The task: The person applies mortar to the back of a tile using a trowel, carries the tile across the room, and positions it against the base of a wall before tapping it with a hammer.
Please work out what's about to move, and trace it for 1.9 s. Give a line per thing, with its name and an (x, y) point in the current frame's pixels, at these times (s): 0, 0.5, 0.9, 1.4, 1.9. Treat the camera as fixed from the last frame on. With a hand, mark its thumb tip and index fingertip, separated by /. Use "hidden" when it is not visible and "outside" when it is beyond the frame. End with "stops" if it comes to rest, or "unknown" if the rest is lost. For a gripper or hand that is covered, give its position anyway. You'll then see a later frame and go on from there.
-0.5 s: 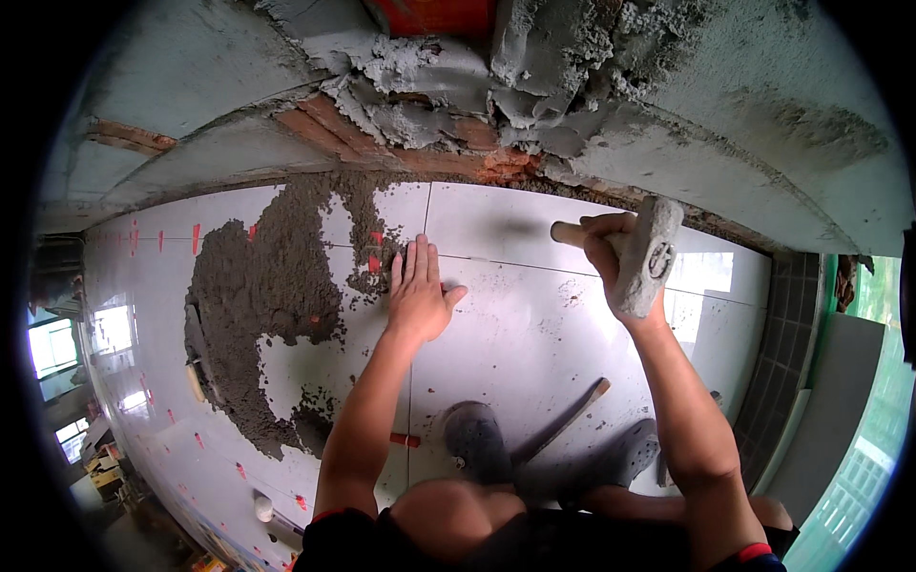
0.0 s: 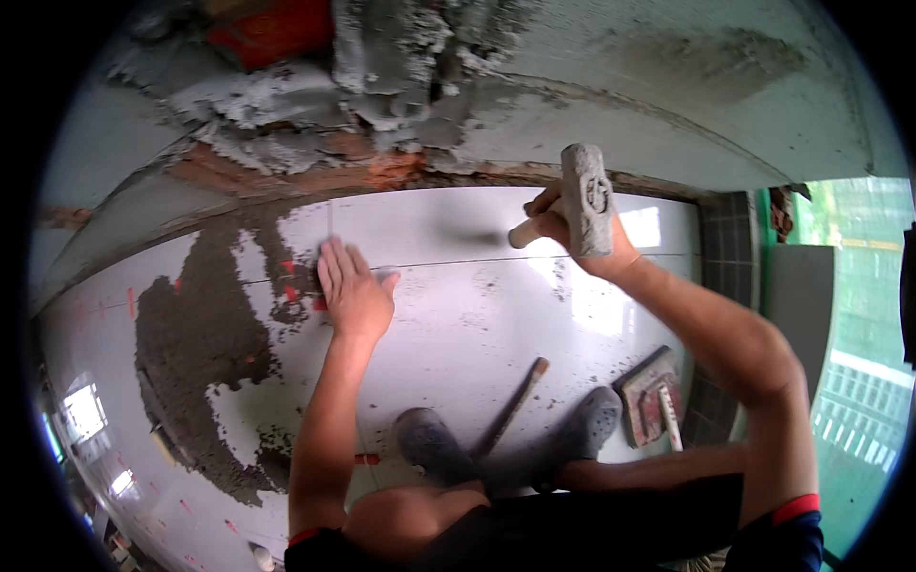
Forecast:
cement-covered hammer with wooden handle: (582, 204) (703, 227) (666, 221) (688, 224) (648, 233)
left hand: (400, 279)/(362, 246) (493, 261)/(484, 195) (471, 261)/(468, 195) (476, 262)/(472, 207) (492, 310)/(450, 264)
right hand: (543, 228)/(541, 217) (669, 220)/(673, 217) (651, 213)/(652, 211) (669, 222)/(666, 222) (601, 225)/(606, 214)

